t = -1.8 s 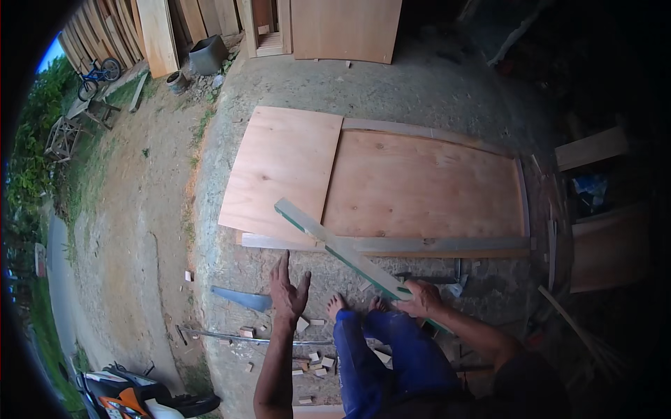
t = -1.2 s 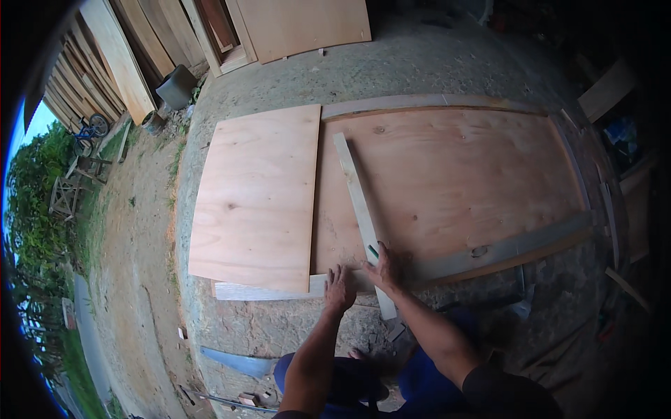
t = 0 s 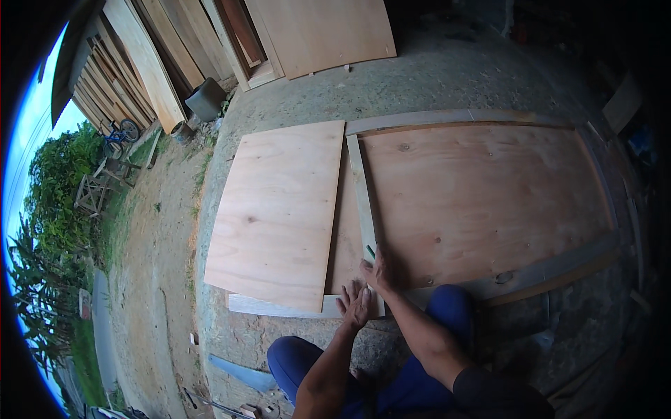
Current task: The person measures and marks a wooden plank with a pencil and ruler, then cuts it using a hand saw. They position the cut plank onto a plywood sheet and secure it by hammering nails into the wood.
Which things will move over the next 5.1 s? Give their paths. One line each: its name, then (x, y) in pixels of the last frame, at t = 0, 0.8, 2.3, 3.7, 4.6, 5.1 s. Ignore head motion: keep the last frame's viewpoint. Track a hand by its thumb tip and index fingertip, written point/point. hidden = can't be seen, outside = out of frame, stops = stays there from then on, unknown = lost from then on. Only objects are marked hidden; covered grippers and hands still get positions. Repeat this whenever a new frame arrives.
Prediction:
green pencil: (371, 252) (374, 247) (372, 250) (393, 293) (390, 310) (390, 310)
left hand: (369, 292)/(364, 283) (378, 292)/(365, 280) (375, 294)/(362, 282) (361, 281)/(360, 272) (355, 282)/(358, 278) (356, 282)/(356, 280)
right hand: (362, 261)/(377, 244) (364, 256)/(381, 239) (360, 257)/(378, 241) (405, 288)/(393, 289) (396, 294)/(395, 288) (387, 296)/(381, 299)

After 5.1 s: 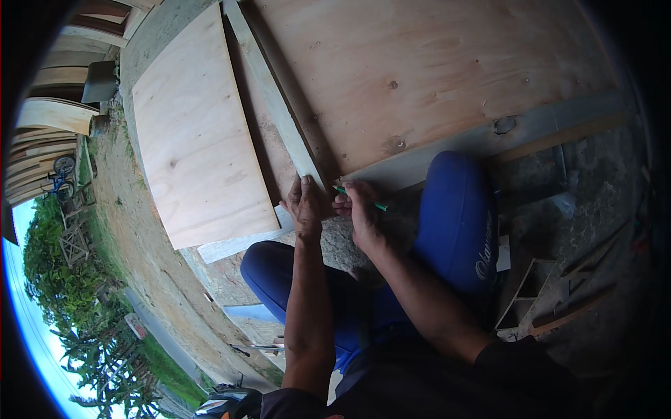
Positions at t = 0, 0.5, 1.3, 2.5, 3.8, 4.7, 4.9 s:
long pale wooden plank: (275, 103) (275, 101) (274, 101) (331, 87) (408, 182) (406, 183) (404, 174)
green pencil: (360, 198) (361, 194) (361, 193) (392, 143) (570, 218) (512, 169) (502, 156)
metal try square ruler: (535, 192) (535, 192) (535, 192) hidden (544, 196) (470, 104) (464, 101)
left hand: (305, 176)/(308, 171) (307, 177)/(313, 173) (308, 176)/(312, 173) (282, 187)/(253, 153) (471, 194)/(474, 148) (483, 170)/(482, 126) (479, 187)/(489, 141)
right hand: (348, 182)/(343, 186) (346, 180)/(341, 184) (345, 181)/(340, 184) (383, 143)/(389, 120) (562, 199)/(562, 197) (499, 164)/(496, 161) (491, 150)/(486, 147)

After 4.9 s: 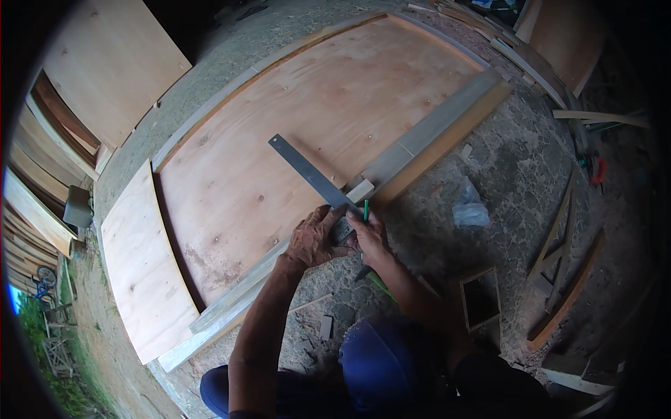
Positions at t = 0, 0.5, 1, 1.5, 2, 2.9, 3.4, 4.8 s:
long pale wooden plank: (275, 262) (277, 258) (277, 258) (276, 260) (278, 261) (278, 259) (286, 259) (290, 265)
green pencil: (366, 212) (366, 211) (365, 211) (377, 206) (380, 202) (429, 221) (387, 247) (394, 251)
metal try square ruler: (323, 186) (325, 178) (325, 180) (325, 179) (324, 178) (400, 157) (327, 176) (323, 168)
left hand: (350, 248)/(341, 206) (342, 245)/(340, 208) (343, 245)/(339, 208) (342, 243)/(342, 207) (341, 241)/(342, 206) (335, 227)/(328, 203) (349, 228)/(340, 214) (371, 234)/(345, 215)
right hand: (349, 213)/(350, 214) (347, 211)/(348, 213) (347, 211)/(347, 215) (364, 202)/(361, 213) (361, 195)/(361, 195) (415, 206)/(409, 204) (373, 229)/(367, 225) (382, 234)/(377, 223)

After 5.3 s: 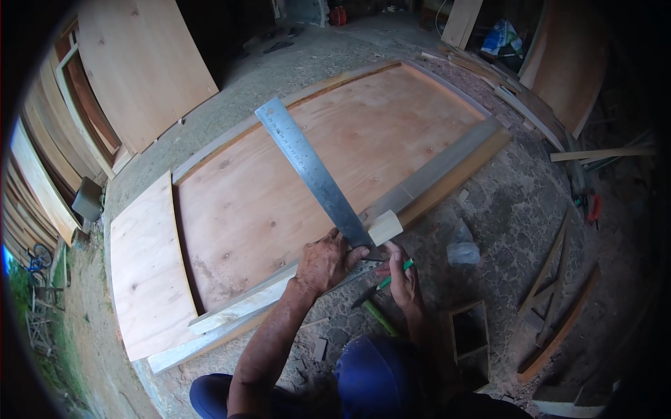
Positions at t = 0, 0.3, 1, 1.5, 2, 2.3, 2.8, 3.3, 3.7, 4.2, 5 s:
long pale wooden plank: (292, 279) (288, 280) (255, 312) (179, 364) (172, 388) outside (192, 418) outside outside (194, 417) (190, 417)
green pencil: (394, 274) (407, 260) (391, 270) hidden hidden hidden hidden hidden hidden hidden hidden
metal try square ruler: (328, 195) (323, 195) (338, 200) (393, 226) (419, 227) (430, 231) (284, 279) hidden hidden hidden hidden
hand saw with wooden handle: hidden hidden outside outside outside outside outside outside (172, 395) (131, 342) (154, 373)
left hand: (366, 253)/(348, 240) (361, 248)/(346, 240) (367, 247)/(351, 237) (223, 302)/(216, 301) (167, 318)/(163, 326) (168, 373)/(161, 375) (176, 373)/(169, 377) (170, 380)/(164, 383) (145, 407)/(143, 412) (172, 371)/(169, 377) (168, 371)/(160, 372)
right hand: (401, 252)/(385, 246) (396, 254)/(398, 241) (384, 257)/(383, 249) (404, 261)/(407, 251) (426, 254)/(432, 245) (440, 237)/(446, 226) (239, 382)/(229, 387) outside (190, 387)/(182, 377) (174, 353)/(162, 331) (192, 368)/(177, 352)

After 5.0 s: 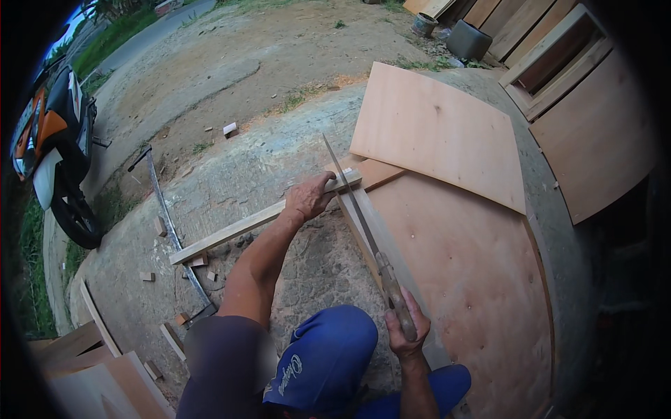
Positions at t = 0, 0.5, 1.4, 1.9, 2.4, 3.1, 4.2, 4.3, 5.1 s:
hand saw with wooden handle: (372, 243) (375, 250) (373, 243) (369, 242) (370, 237) (372, 248) (374, 267) (370, 255) (369, 243)
left hand: (334, 195)/(330, 180) (334, 194)/(332, 179) (335, 195)/(333, 180) (333, 195)/(332, 178) (329, 202)/(324, 197) stops
right hand: (388, 313)/(404, 287) (395, 317)/(410, 291) (392, 309)/(405, 285) (389, 309)/(402, 283) (384, 299)/(398, 273) (385, 312)/(402, 283) (394, 340)/(407, 315) (392, 336)/(404, 310) (385, 315)/(399, 289)

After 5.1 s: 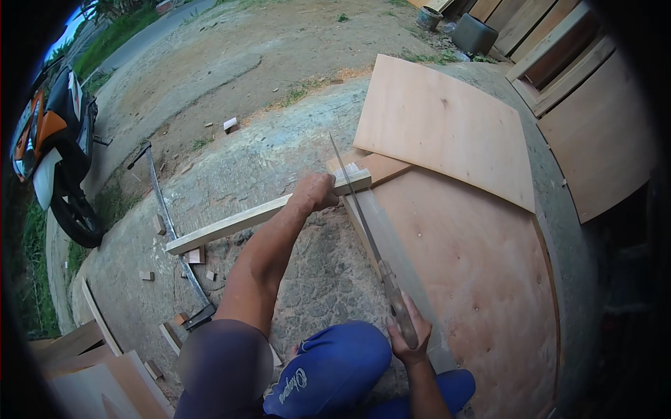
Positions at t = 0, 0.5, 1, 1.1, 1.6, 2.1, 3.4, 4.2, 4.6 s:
hand saw with wooden handle: (372, 243) (371, 244) (371, 241) (380, 273) (375, 270) (359, 209) (376, 273) (356, 216) (364, 230)
right hand: (389, 318)/(404, 292) (387, 317)/(399, 292) (383, 310)/(397, 285) (400, 364)/(412, 342) (389, 347)/(401, 325) (370, 269)/(383, 243) (393, 353)/(402, 331) (370, 282)/(383, 253) (378, 294)/(391, 269)

